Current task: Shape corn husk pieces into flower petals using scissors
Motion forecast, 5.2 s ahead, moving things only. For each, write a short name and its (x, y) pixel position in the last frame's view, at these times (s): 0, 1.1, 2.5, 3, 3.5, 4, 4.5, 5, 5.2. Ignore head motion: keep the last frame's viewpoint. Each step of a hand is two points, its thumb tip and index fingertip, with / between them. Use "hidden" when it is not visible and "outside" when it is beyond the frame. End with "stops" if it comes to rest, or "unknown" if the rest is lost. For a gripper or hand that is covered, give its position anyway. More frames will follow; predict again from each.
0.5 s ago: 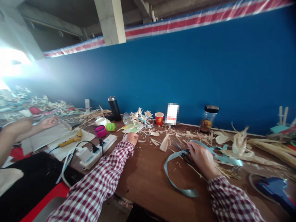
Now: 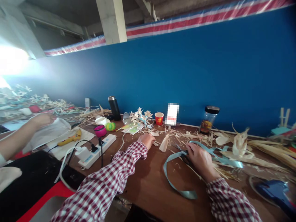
thin wooden stick: (184, 144) (177, 144) (175, 146) (176, 147) (176, 146) (175, 145) (180, 142) (179, 141) (174, 145)
corn husk petal: (155, 143) (175, 144) (177, 145) (180, 147) (179, 147) (175, 147) (180, 149) (173, 140) (177, 143)
left hand: (154, 140)/(156, 141) (175, 144)/(176, 145) (176, 147)/(178, 150) (178, 148)/(179, 149) (178, 147)/(178, 149) (179, 148)/(179, 151) (179, 148)/(178, 152) (172, 143)/(172, 143) (176, 145)/(175, 147)
right hand: (188, 146)/(186, 146) (183, 146)/(182, 140) (177, 147)/(175, 143) (178, 150)/(177, 146) (178, 150)/(177, 147) (178, 148)/(176, 147) (189, 143)/(186, 142) (183, 144)/(182, 138) (178, 146)/(177, 144)

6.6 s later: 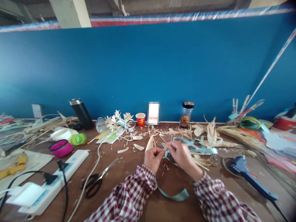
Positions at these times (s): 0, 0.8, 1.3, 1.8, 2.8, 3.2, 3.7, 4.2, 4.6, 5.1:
thin wooden stick: (164, 145) (161, 147) (163, 146) (160, 146) (162, 149) (175, 135) (161, 149) (163, 146) (162, 146) (161, 148)
corn husk petal: (165, 149) (157, 145) (156, 146) (156, 146) (163, 149) (163, 145) (164, 148) (164, 150) (160, 144) (164, 146)
left hand: (167, 151)/(166, 155) (161, 147)/(159, 151) (161, 148)/(159, 150) (160, 148)/(160, 151) (165, 153)/(164, 156) (165, 149)/(163, 153) (165, 153)/(164, 156) (166, 152)/(164, 156) (162, 148)/(161, 152) (164, 150)/(163, 154)
right hand: (172, 143)/(170, 146) (165, 152)/(162, 147) (169, 146)/(163, 141) (165, 149)/(163, 148) (165, 150)/(162, 151) (179, 140)/(174, 137) (164, 149)/(160, 150) (168, 146)/(165, 147) (166, 147)/(163, 144) (164, 149)/(162, 152)

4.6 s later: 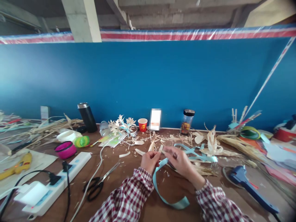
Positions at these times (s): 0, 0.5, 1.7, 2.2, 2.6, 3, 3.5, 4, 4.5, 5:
thin wooden stick: (163, 152) (162, 153) (172, 147) (166, 151) (165, 150) (165, 149) (167, 146) (166, 147) (163, 150) (163, 155)
corn husk petal: (161, 149) (165, 151) (123, 153) hidden hidden hidden (125, 152) stops
corn husk petal: (140, 152) (140, 152) (140, 152) (140, 152) (142, 152) (140, 145) (161, 146) (165, 153) stops
left hand: (163, 153)/(161, 157) (165, 155)/(164, 160) (120, 152)/(122, 154) (137, 152)/(140, 154) (139, 152)/(143, 155) (141, 147)/(141, 149) (165, 150)/(163, 152) (168, 156)/(166, 160) (163, 154)/(162, 156) (165, 155)/(163, 160)
right hand: (167, 153)/(164, 150) (165, 154)/(163, 158) (176, 150)/(173, 149) (172, 153)/(166, 150) (172, 153)/(166, 150) (171, 153)/(167, 149) (171, 149)/(170, 150) (168, 153)/(169, 159) (169, 153)/(164, 150) (166, 156)/(163, 153)

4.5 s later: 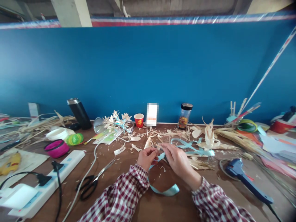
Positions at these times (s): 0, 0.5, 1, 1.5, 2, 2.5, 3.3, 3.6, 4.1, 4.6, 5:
thin wooden stick: (160, 146) (159, 151) (160, 150) (162, 140) (159, 151) (174, 138) (171, 142) (161, 146) (159, 151) (163, 141) (157, 150)
corn husk petal: (158, 147) (160, 148) (163, 150) (157, 147) (161, 149) (160, 150) (164, 154) (158, 148) (162, 150) (161, 153) (155, 148)
left hand: (159, 149)/(158, 151) (161, 151)/(160, 155) (162, 153)/(160, 158) (159, 149)/(157, 153) (162, 154)/(161, 157) (162, 152)/(160, 156) (164, 155)/(161, 158) (158, 151)/(157, 154) (163, 156)/(161, 158) (163, 155)/(159, 158) (158, 152)/(157, 153)
right hand: (166, 149)/(161, 146) (162, 152)/(160, 148) (164, 152)/(160, 151) (170, 144)/(167, 141) (162, 152)/(159, 155) (177, 142)/(174, 142) (173, 143)/(171, 146) (165, 148)/(162, 140) (161, 152)/(161, 158) (170, 145)/(167, 145) (162, 152)/(159, 151)

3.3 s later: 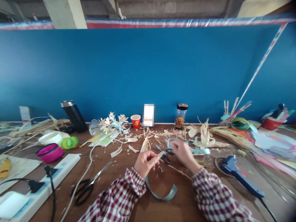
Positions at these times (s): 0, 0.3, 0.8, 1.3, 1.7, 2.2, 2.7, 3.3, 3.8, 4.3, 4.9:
thin wooden stick: (168, 142) (158, 146) (156, 152) (160, 142) (154, 150) (158, 147) (154, 150) (157, 148) (170, 138) (157, 148) (170, 137)
corn husk petal: (161, 154) (155, 149) (159, 151) (158, 153) (152, 149) (153, 148) (157, 152) (158, 152) (155, 148) (158, 151) (153, 146)
left hand: (161, 155)/(158, 159) (155, 152)/(154, 154) (160, 156)/(158, 159) (160, 155)/(156, 159) (156, 153)/(154, 154) (156, 151)/(152, 150) (158, 153)/(155, 154) (159, 153)/(158, 158) (156, 150)/(155, 155) (159, 154)/(159, 157) (155, 149)/(155, 153)
right hand: (170, 144)/(168, 147) (162, 148)/(159, 141) (158, 153)/(158, 159) (166, 146)/(163, 146) (159, 153)/(156, 152) (162, 150)/(158, 148) (158, 153)/(156, 154) (158, 152)/(156, 155) (172, 140)/(170, 139) (159, 152)/(155, 154) (173, 140)/(170, 139)

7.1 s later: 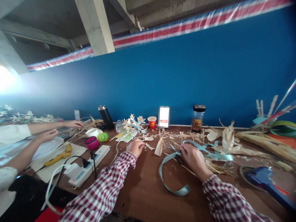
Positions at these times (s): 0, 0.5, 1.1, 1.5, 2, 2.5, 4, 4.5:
thin wooden stick: (178, 145) (175, 144) (173, 145) (172, 145) (173, 144) (174, 142) (171, 146) (171, 145)
corn husk petal: (149, 147) (152, 146) (158, 141) (163, 141) (163, 141) (165, 144) (165, 141) (166, 141)
left hand: (143, 145)/(146, 145) (150, 146)/(154, 148) (160, 145)/(160, 144) (165, 145)/(164, 145) (170, 144)/(166, 145) (172, 145)/(170, 142) (167, 142)/(168, 145) (168, 144)/(168, 145)
right hand: (182, 147)/(180, 148) (182, 147)/(180, 148) (179, 148)/(174, 145) (178, 149)/(174, 146) (179, 147)/(177, 146) (179, 147)/(177, 147) (177, 149)/(173, 147) (178, 148)/(173, 147)

